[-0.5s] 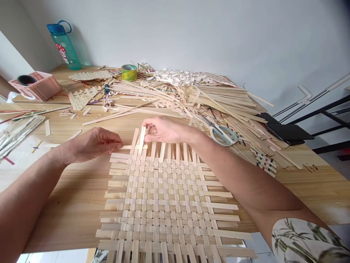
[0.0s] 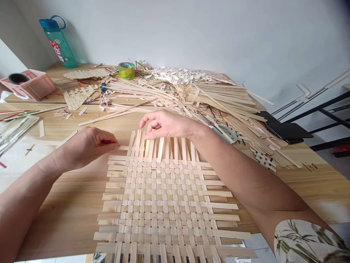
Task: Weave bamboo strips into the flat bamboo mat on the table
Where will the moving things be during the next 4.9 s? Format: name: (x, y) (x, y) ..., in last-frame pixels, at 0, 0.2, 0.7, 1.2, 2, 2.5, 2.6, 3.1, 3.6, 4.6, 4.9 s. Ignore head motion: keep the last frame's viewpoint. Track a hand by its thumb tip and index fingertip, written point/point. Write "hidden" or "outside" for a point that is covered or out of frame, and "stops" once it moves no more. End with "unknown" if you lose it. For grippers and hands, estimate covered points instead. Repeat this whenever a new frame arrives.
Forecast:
left hand: (118, 145)/(116, 150) (121, 144)/(117, 148) (124, 148)/(122, 153) (123, 149)/(123, 152) (120, 146)/(115, 152) (121, 147)/(116, 154) (120, 147)/(115, 153) (118, 145)/(114, 150) (118, 146)/(114, 151) (117, 142)/(115, 146) (116, 141)/(114, 145)
right hand: (145, 139)/(142, 130) (145, 138)/(144, 133) (150, 138)/(150, 133) (152, 144)/(153, 142) (152, 145)/(150, 144) (154, 145)/(148, 145) (152, 145)/(149, 145) (152, 146)/(150, 146) (153, 145)/(149, 145) (152, 144)/(148, 142) (151, 144)/(145, 144)

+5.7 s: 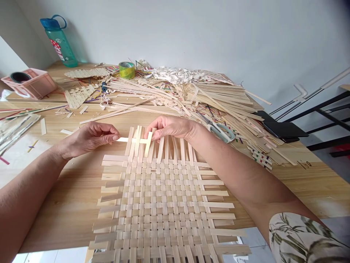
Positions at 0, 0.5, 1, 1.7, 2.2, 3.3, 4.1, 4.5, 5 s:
woven bamboo mat: (163, 204) (163, 202) (160, 197) (160, 197) (159, 197) (153, 186) stops
long flat bamboo strip: (119, 139) (122, 145) (121, 144) (119, 145) (122, 147) (80, 150) (99, 146) (96, 148) (94, 149)
left hand: (117, 139)/(115, 143) (123, 144)/(123, 148) (121, 143)/(119, 148) (117, 144)/(113, 149) (123, 146)/(123, 151) (137, 136)/(136, 138) (138, 140)/(136, 144) (136, 138)/(134, 142) (134, 141)/(137, 136)
right hand: (151, 139)/(147, 141) (147, 140)/(144, 141) (149, 137)/(140, 129) (151, 140)/(150, 137) (148, 140)/(149, 138) (145, 130)/(139, 125) (146, 159)/(143, 162) stops

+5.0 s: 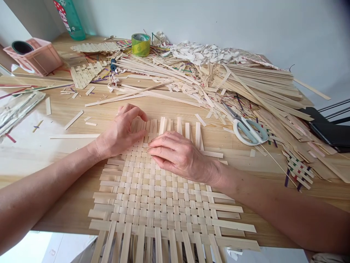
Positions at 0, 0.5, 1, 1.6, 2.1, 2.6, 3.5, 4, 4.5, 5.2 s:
woven bamboo mat: (161, 183) (161, 183) (161, 183) (161, 183) (161, 183) (161, 183) (165, 199) (159, 190) stops
long flat bamboo strip: (97, 136) (101, 136) (102, 136) (102, 134) (70, 136) (124, 134) hidden hidden (111, 136) (110, 137)
left hand: (142, 130)/(146, 125) (142, 147)/(145, 139) (143, 146)/(146, 139) (143, 145)/(145, 137) (124, 128)/(127, 124) (120, 132)/(120, 137) unknown
right hand: (155, 154)/(149, 157) (154, 154)/(149, 156) (155, 155)/(150, 157) (156, 156)/(149, 160) (171, 137)/(168, 138) (167, 132)/(167, 115) (183, 117)/(176, 108) (153, 121)/(152, 114) (155, 125)/(156, 126) (158, 124)/(159, 125)

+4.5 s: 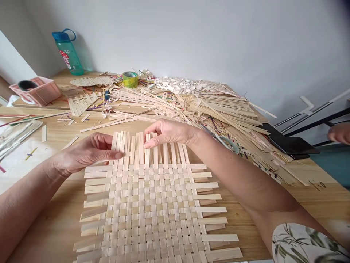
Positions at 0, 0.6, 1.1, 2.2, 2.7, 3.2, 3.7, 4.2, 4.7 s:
woven bamboo mat: (150, 209) (150, 211) (150, 213) (152, 215) (151, 219) (152, 217) (152, 217) (151, 212) (153, 210)
long flat bamboo strip: (105, 160) (104, 162) (101, 161) (110, 156) (107, 159) (108, 158) (108, 159) (112, 157) (112, 157)
left hand: (123, 156)/(132, 151) (124, 157)/(134, 151) (112, 159)/(115, 158) (112, 157)/(115, 159) (112, 158)/(115, 161) (109, 161)/(113, 158) (113, 159)/(116, 162) (114, 156)/(110, 163) (114, 157)/(109, 162)
right hand: (144, 148)/(145, 148) (146, 148)/(148, 147) (147, 148)/(149, 147) (148, 149)/(148, 148) (148, 147)/(148, 146) (149, 147)/(149, 143) (149, 147)/(149, 142) (146, 150)/(142, 142) (147, 149)/(146, 140)

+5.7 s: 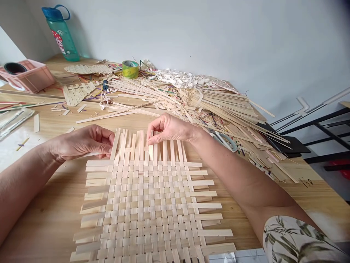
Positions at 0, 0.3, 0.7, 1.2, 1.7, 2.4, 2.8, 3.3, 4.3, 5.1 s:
long flat bamboo strip: (104, 153) (106, 154) (103, 152) (107, 149) (109, 148) (107, 149) (110, 150) (108, 152) stops
left hand: (115, 153)/(115, 154) (114, 152)/(114, 154) (112, 151)/(110, 152) (110, 147)/(108, 154) (106, 148)/(107, 151) (105, 149)/(105, 153) (109, 149)/(107, 152) (107, 150)/(108, 155) (111, 151)/(111, 155) (108, 153)/(108, 158)
right hand: (148, 145)/(150, 142) (151, 141)/(148, 136) (155, 148)/(158, 143) (155, 146)/(164, 142) (156, 144)/(157, 144) (156, 145)/(152, 144) (155, 145)/(151, 144) (156, 145)/(150, 142) (152, 146)/(153, 145) (154, 140)/(159, 137)

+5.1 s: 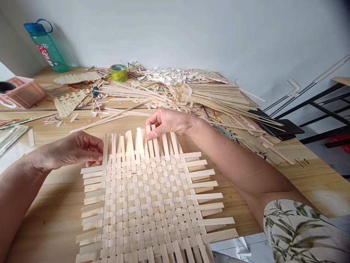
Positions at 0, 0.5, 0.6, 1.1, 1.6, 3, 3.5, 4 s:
woven bamboo mat: (147, 202) (145, 200) (145, 200) (146, 197) (145, 197) hidden (151, 193) (149, 195)
long flat bamboo strip: (104, 159) (101, 157) (103, 157) (104, 156) hidden (101, 153) stops
left hand: (103, 160)/(104, 164) (103, 156)/(99, 163) (102, 156)/(93, 164) (104, 154)/(95, 162) unknown

